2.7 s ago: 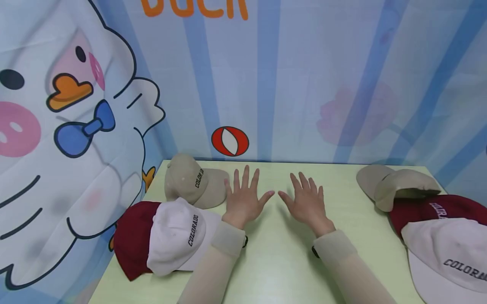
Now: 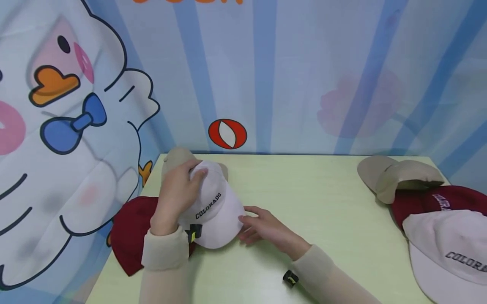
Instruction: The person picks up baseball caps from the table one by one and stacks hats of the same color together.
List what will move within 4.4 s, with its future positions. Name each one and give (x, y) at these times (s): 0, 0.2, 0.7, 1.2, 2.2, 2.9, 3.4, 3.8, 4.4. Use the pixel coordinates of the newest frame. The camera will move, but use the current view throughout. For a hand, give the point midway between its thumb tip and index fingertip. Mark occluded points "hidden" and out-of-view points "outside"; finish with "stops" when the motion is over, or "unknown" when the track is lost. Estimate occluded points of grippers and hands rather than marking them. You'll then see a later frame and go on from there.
white baseball cap: (208, 204) (215, 204) (243, 203) (258, 206) (267, 189) (263, 184) (262, 179) stops
left hand: (207, 165) (221, 159) (257, 163) (274, 168) (250, 153) (244, 158) stops
right hand: (241, 208) (244, 209) (268, 169) (276, 173) (290, 159) (284, 153) (281, 151) (277, 150) (276, 150)

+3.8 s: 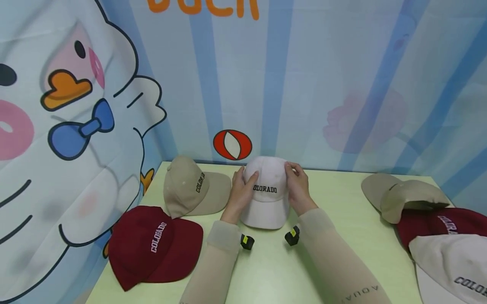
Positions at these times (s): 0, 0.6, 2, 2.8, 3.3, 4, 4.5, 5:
left hand: (248, 167) (247, 169) (247, 170) (258, 168) (286, 177) (345, 193) (376, 199) (387, 203)
right hand: (281, 162) (280, 162) (276, 167) (293, 172) (325, 180) (398, 187) (423, 188) (417, 189)

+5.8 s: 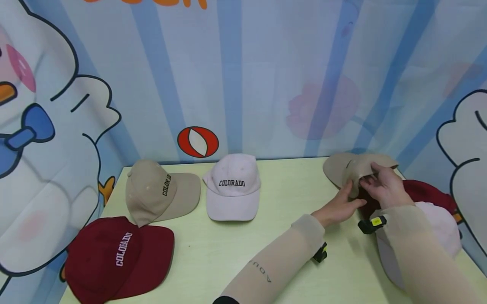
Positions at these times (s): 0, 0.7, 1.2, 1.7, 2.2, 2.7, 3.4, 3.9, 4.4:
beige baseball cap: (358, 170) (348, 155) (333, 154) (319, 165) (315, 182) (310, 202) (304, 203) (306, 198) (299, 193)
left hand: (349, 185) (347, 182) (343, 186) (327, 184) (295, 167) (288, 162) (280, 163) (280, 163) (274, 161)
right hand: (362, 161) (353, 145) (348, 138) (332, 140) (317, 149) (305, 167) (306, 166) (308, 165) (303, 159)

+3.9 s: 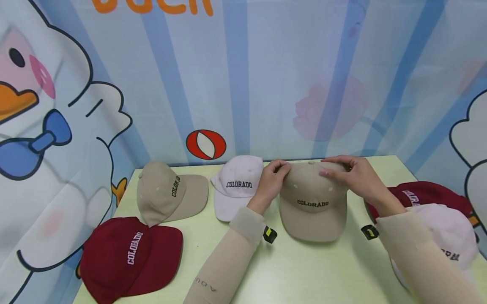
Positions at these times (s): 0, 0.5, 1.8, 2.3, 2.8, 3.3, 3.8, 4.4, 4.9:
beige baseball cap: (313, 199) (306, 193) (300, 192) (302, 191) (297, 193) stops
white baseball cap: (445, 238) (445, 238) (445, 238) (445, 238) (445, 238) (445, 238) (445, 238) (445, 238) (452, 272)
left hand: (287, 164) (280, 162) (284, 170) (301, 175) (325, 188) (348, 203) (373, 216) (388, 227) (390, 227)
right hand: (315, 165) (310, 160) (304, 157) (317, 163) (340, 173) (362, 190) (411, 195) (455, 206) (449, 207)

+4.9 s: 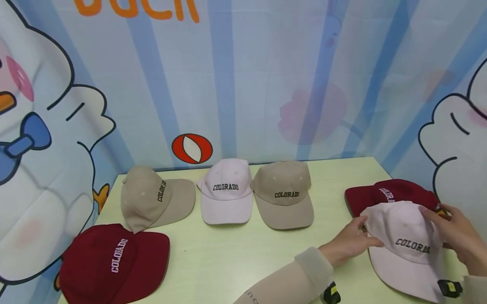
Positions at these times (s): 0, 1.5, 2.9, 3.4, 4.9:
white baseball cap: (407, 246) (379, 244) (279, 227) (255, 219) (223, 203)
left hand: (368, 222) (341, 216) (262, 193) (237, 183) (206, 170)
right hand: (419, 202) (363, 192) (290, 180) (265, 175) (235, 168)

